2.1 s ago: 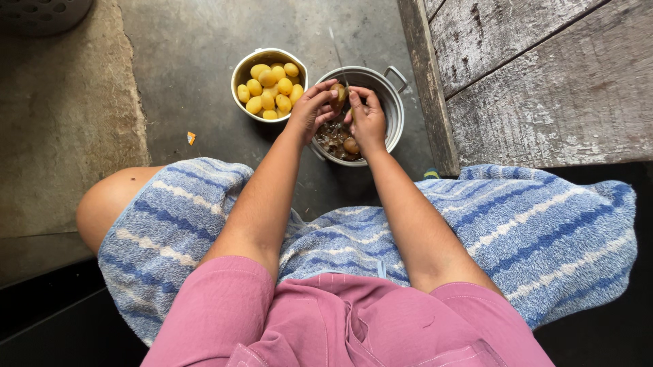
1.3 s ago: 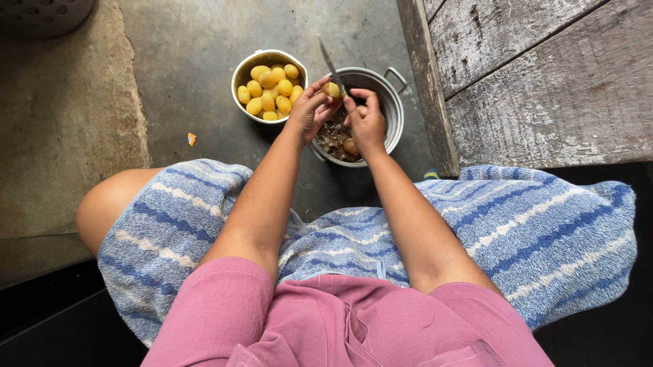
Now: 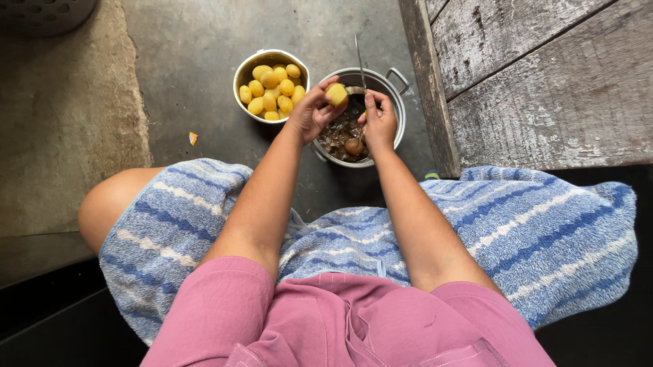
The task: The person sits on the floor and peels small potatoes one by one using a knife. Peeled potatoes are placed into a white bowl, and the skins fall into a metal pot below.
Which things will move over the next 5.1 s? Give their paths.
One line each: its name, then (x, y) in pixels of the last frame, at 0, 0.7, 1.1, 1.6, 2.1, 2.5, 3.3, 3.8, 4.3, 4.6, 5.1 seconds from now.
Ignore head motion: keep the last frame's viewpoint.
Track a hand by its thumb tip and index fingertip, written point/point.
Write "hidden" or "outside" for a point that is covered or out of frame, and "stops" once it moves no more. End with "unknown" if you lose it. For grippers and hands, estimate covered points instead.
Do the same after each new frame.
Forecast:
knife with yellow handle: (364, 87) (346, 84) (335, 86) (339, 84) (369, 87) (338, 85) (345, 83) (336, 85) (353, 83) (367, 87) (332, 89)
right hand: (368, 97)/(366, 94) (352, 100)/(356, 94) (342, 103)/(344, 93) (347, 98)/(343, 92) (372, 96)/(369, 96) (344, 103)/(353, 91) (349, 98)/(352, 90) (343, 101)/(348, 93) (357, 95)/(358, 94) (370, 95)/(368, 96) (341, 105)/(347, 95)

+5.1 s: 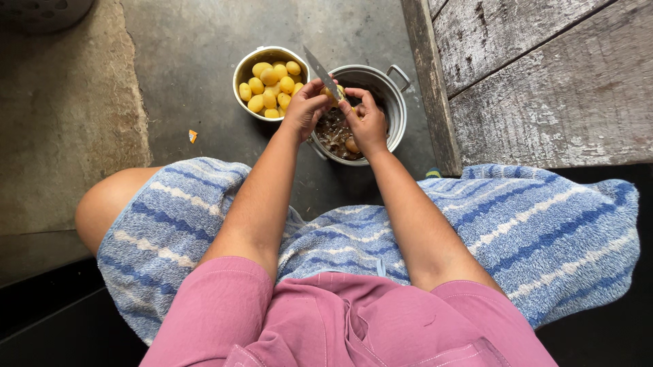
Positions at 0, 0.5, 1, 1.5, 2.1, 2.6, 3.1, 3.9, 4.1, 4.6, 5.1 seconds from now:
knife with yellow handle: (332, 87) (348, 82) (348, 82) (336, 80) (341, 81) (357, 82) (334, 84) (353, 79) (362, 81) (333, 83) (334, 83)
right hand: (340, 103)/(347, 93) (354, 95)/(352, 91) (352, 95)/(362, 93) (342, 98)/(346, 87) (348, 96)/(345, 88) (360, 93)/(358, 94) (340, 102)/(345, 87) (358, 92)/(353, 86) (365, 91)/(361, 87) (341, 100)/(343, 87) (342, 99)/(342, 90)

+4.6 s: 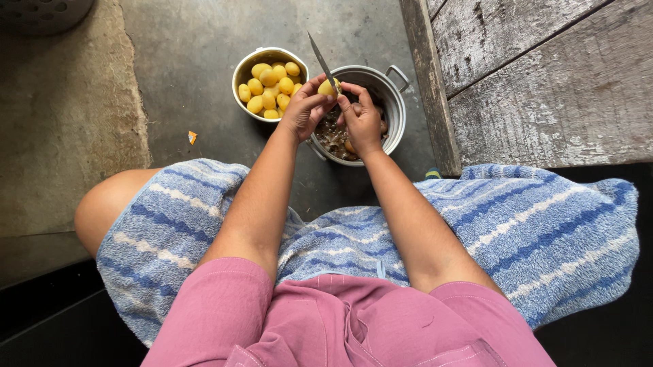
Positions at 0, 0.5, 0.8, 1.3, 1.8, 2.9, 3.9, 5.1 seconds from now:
knife with yellow handle: (333, 83) (334, 82) (344, 83) (353, 81) (335, 80) (337, 80) (333, 80) (353, 79)
right hand: (340, 100)/(343, 87) (342, 98)/(341, 90) (352, 92)/(346, 87) (358, 92)/(362, 97) (342, 97)/(343, 86) (345, 95)/(343, 87) (341, 98)/(341, 86) (360, 88)/(352, 82)

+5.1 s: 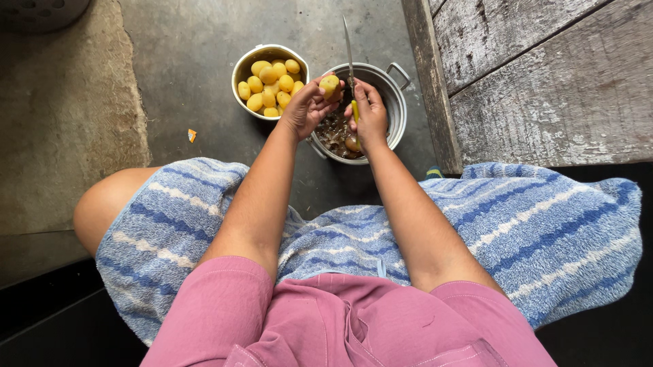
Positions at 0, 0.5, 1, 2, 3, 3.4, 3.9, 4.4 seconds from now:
knife with yellow handle: (352, 77) (339, 80) (333, 81) (339, 80) (344, 78) (353, 82) (335, 81) (366, 80)
right hand: (359, 87)/(352, 80) (345, 94)/(348, 86) (339, 97)/(341, 86) (346, 96)/(352, 91) (350, 92)/(348, 87) (357, 90)/(363, 93) (342, 96)/(342, 86) (369, 89)/(364, 91)

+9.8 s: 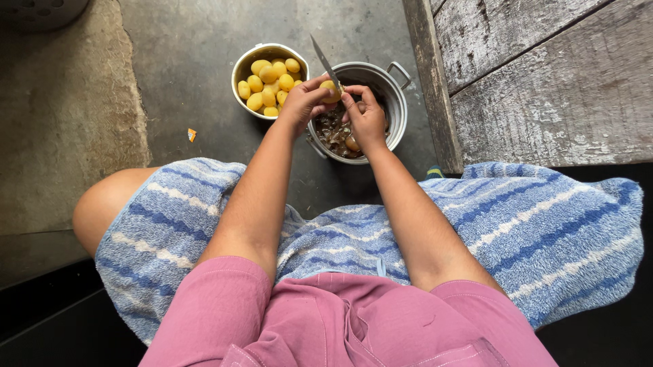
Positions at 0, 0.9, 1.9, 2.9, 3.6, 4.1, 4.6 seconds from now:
knife with yellow handle: (336, 82) (336, 78) (350, 78) (340, 79) (329, 82) (346, 78) (337, 80)
left hand: (329, 90)/(331, 75) (328, 83)/(336, 75) (318, 79)/(332, 79) (322, 73)/(337, 99) (318, 77)/(332, 98) (319, 74)/(340, 97) (320, 75)/(333, 100)
right hand: (343, 95)/(344, 90) (342, 94)/(349, 81) (356, 90)/(353, 84) (347, 92)/(344, 83) (336, 99)/(339, 87) (353, 90)/(350, 86) (345, 94)/(342, 88)

